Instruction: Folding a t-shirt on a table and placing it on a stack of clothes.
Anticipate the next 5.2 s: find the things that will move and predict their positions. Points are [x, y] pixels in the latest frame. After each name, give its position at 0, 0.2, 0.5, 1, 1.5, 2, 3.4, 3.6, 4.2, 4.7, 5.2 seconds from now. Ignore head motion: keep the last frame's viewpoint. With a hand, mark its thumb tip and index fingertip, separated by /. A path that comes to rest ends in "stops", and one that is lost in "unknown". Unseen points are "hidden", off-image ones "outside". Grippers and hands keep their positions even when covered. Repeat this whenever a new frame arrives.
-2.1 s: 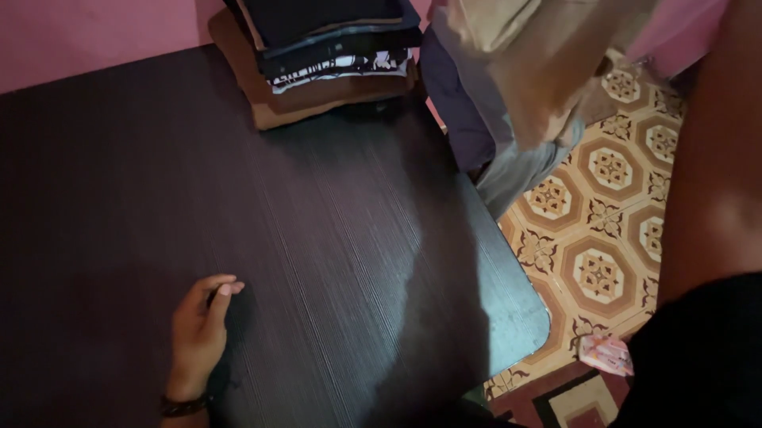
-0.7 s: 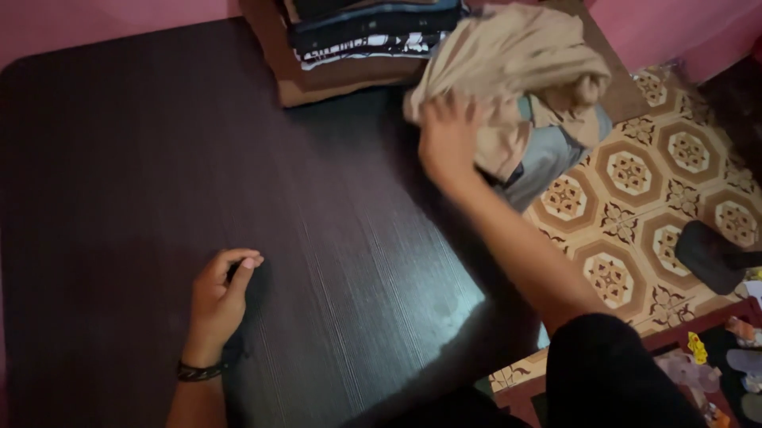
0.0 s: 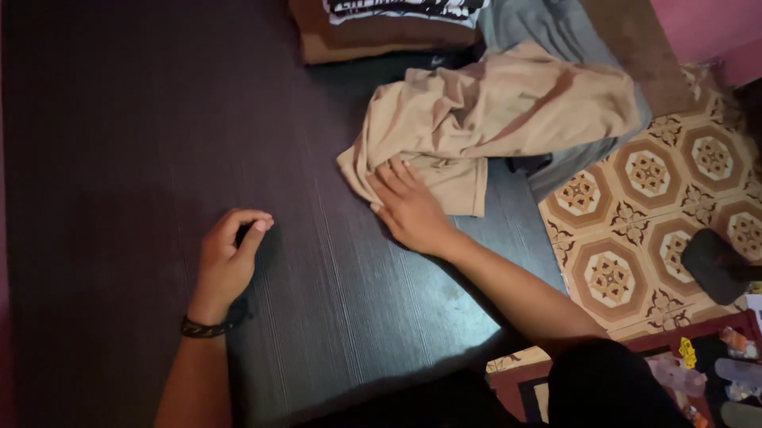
beige t-shirt: [476, 119] [450, 134] [441, 139] [304, 197] [290, 220] [295, 226] [314, 236] [318, 197] [298, 235] [318, 245] [275, 204]
left hand: [264, 222]/[271, 218] [263, 223]/[269, 220] [260, 225]/[265, 220] [225, 220]/[218, 207] [180, 228]/[180, 216] [66, 252]/[65, 248] [114, 242]/[113, 226] [124, 194]/[129, 201] [139, 379]/[165, 366] [215, 182]/[212, 162] [191, 134]/[151, 105]
right hand: [374, 204]/[368, 175] [357, 226]/[352, 203] [357, 198]/[378, 143] [315, 258]/[288, 250] [328, 219]/[325, 165] [396, 204]/[407, 207] [527, 61]/[517, 59] [471, 19]/[484, 26] [510, 180]/[503, 183] [388, 174]/[388, 154] [361, 189]/[348, 160]

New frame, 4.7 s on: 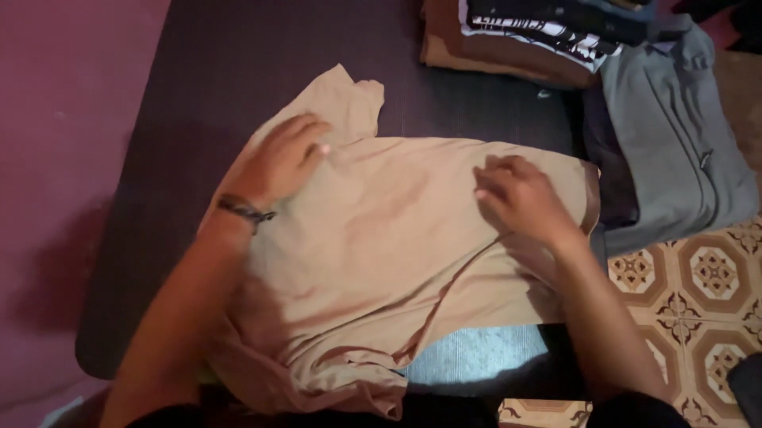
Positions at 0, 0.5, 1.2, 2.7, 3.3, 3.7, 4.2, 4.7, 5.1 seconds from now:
beige t-shirt: [387, 238] [362, 186] [375, 194] [362, 219] [369, 218] stops
left hand: [318, 148]/[322, 129] [312, 98]/[285, 62] [305, 84]/[284, 52] [286, 348]/[289, 335] [250, 421]/[249, 408] [235, 418]/[275, 413] [262, 369]/[263, 359] [226, 348]/[219, 346] [226, 358]/[202, 367]
right hand: [477, 194]/[483, 175] [448, 199]/[444, 169] [493, 352]/[510, 336] [541, 336]/[561, 333] [554, 310]/[557, 297] [342, 420]/[318, 370] [323, 380]/[324, 359] [320, 362]/[322, 355] [318, 328]/[316, 322]

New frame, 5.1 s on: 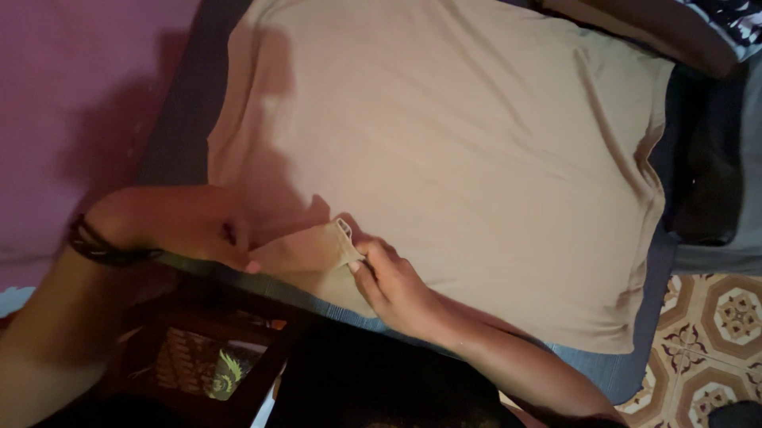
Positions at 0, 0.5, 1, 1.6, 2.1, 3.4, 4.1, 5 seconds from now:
beige t-shirt: [438, 164] [432, 161] [424, 163] [426, 163] [426, 161] [427, 157] [425, 161] [420, 163]
left hand: [258, 271]/[233, 272] [253, 188]/[246, 162] [297, 275]/[330, 239] [286, 326]/[254, 323] [266, 247]/[305, 237] [238, 234]/[275, 187] [249, 247]/[215, 255] [208, 253]/[203, 239]
right hand: [353, 265]/[352, 258] [331, 283]/[310, 264] [329, 282]/[314, 270] [334, 297]/[329, 288] [333, 263]/[333, 259] [351, 279]/[353, 214] [336, 291]/[347, 277] [335, 302]/[342, 301]

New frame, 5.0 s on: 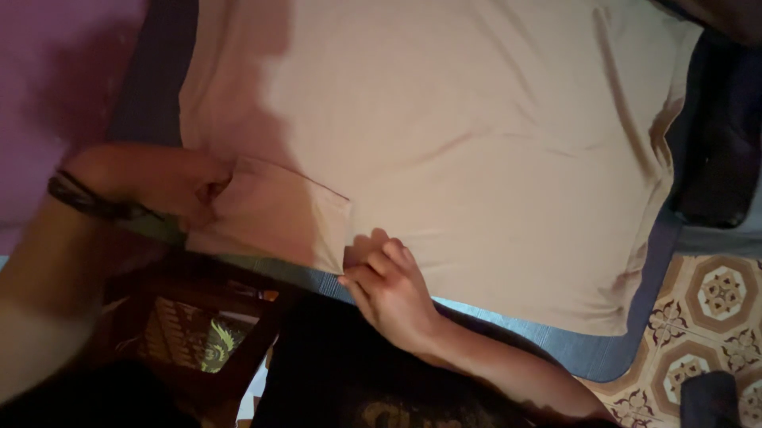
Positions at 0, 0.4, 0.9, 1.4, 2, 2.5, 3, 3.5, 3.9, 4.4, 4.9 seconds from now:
beige t-shirt: [429, 133] [432, 138] [432, 135] [428, 132] [440, 130] [452, 139] [448, 145] [455, 148] [451, 143] [456, 143] [458, 145]
left hand: [203, 225]/[197, 210] [199, 225]/[201, 219] [327, 234]/[310, 206] [338, 224]/[313, 198] [350, 224]/[347, 153] [326, 196]/[340, 149] [225, 120]/[250, 94] [251, 136]/[245, 71] [224, 100]/[198, 37] [219, 150]/[172, 182] [197, 177]/[191, 193]
right hand: [339, 276]/[346, 276] [341, 280]/[363, 282] [355, 281]/[356, 275] [436, 281]/[442, 279] [423, 291]/[422, 234] [337, 299]/[324, 249] [335, 280]/[326, 232] [330, 281]/[309, 241] [330, 275]/[311, 234] stops

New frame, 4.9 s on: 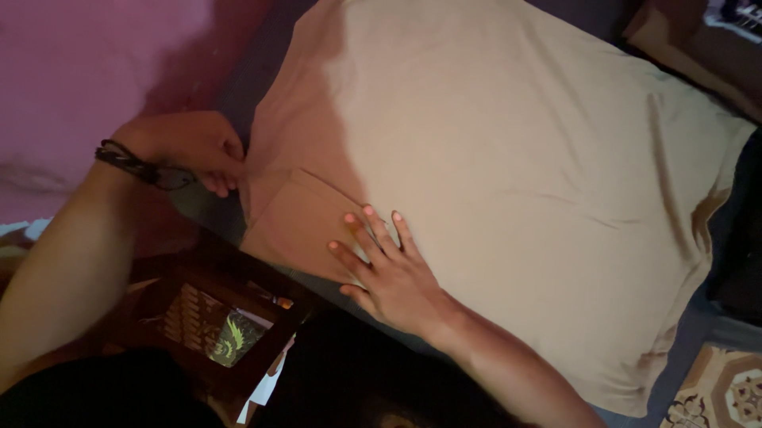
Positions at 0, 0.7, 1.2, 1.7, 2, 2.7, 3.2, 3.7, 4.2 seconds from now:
beige t-shirt: [482, 188] [478, 186] [483, 189] [480, 185] [477, 183] [477, 181] [484, 169] [491, 177] [465, 185]
left hand: [242, 173]/[233, 185] [238, 199]/[224, 211] [310, 197]/[305, 183] [333, 233]/[353, 178] [341, 163]/[350, 107] [323, 164]/[327, 98] [335, 132]/[346, 72] [393, 66]/[391, 10] outside
right hand: [340, 286]/[330, 244] [340, 287]/[330, 245] [335, 298]/[333, 244] [396, 288]/[413, 217] [590, 234]/[624, 199] [699, 148]/[728, 125] [672, 224]/[712, 195] [609, 356]/[665, 342] [556, 125]/[576, 108]

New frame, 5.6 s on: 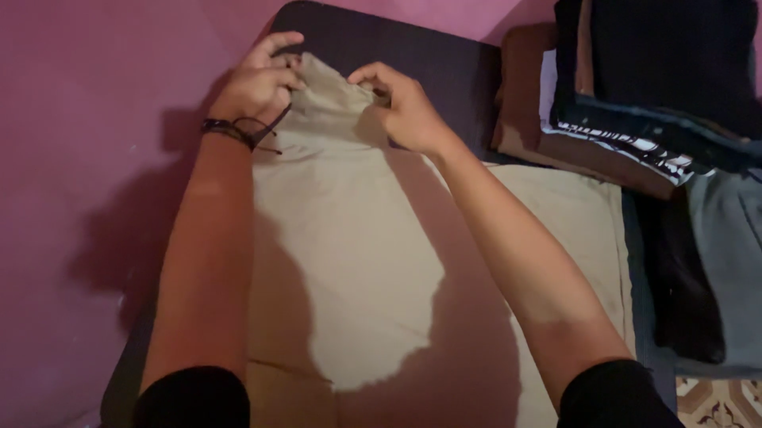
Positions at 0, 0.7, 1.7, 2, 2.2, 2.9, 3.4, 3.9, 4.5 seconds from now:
beige t-shirt: [411, 285] [399, 280] [396, 284] [400, 280] [397, 283] [397, 263] [406, 266] [407, 270] [403, 272]
left hand: [298, 89]/[304, 42] [293, 173]/[296, 170] [340, 173]/[328, 127] [340, 173]/[325, 122] [331, 158]/[320, 117] [329, 172]/[306, 123] [317, 202]/[303, 157] [310, 208]/[291, 160] [306, 213]/[291, 171]
right hand: [381, 112]/[351, 86] [344, 182]/[333, 172] [371, 164]/[373, 137] [373, 156]/[376, 132] [366, 159]/[366, 132] [432, 221]/[435, 184] [554, 302]/[566, 267] [542, 338]/[558, 292] [540, 350]/[553, 307]

